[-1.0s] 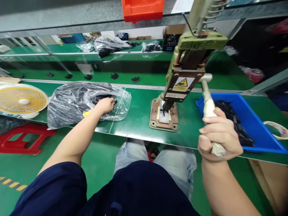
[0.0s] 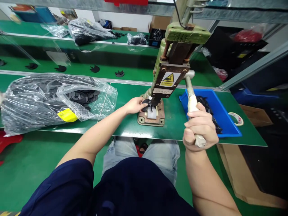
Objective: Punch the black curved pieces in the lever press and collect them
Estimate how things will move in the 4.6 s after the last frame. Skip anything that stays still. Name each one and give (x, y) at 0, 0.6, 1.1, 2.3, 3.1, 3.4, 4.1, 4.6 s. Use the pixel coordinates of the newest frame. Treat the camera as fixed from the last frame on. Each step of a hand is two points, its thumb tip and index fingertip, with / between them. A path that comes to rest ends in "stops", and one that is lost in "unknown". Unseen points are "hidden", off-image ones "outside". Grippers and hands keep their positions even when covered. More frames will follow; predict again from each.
tape-wrapped press lever: (193, 106) (194, 106) (193, 106) (239, 64) (259, 65) stops
narrow black curved strip: (151, 108) (151, 108) (151, 108) (150, 106) (149, 123) (148, 124) (150, 125) (135, 82)
flat black crescent piece: (145, 102) (147, 102) (147, 103) (149, 105) (144, 120) (145, 121) (143, 122) (134, 83)
left hand: (149, 105)/(144, 105) (150, 105)/(144, 105) (151, 106)/(146, 106) (150, 105)/(145, 105) (151, 121)/(142, 121) (152, 123)/(143, 122) (147, 121)/(140, 119) (136, 84)/(135, 87)
right hand: (184, 127)/(187, 132) (186, 129)/(188, 132) (187, 129)/(187, 132) (244, 94)/outside (146, 123)/(147, 121) (148, 124)/(147, 122) (147, 127)/(145, 123) (165, 131)/(164, 123)

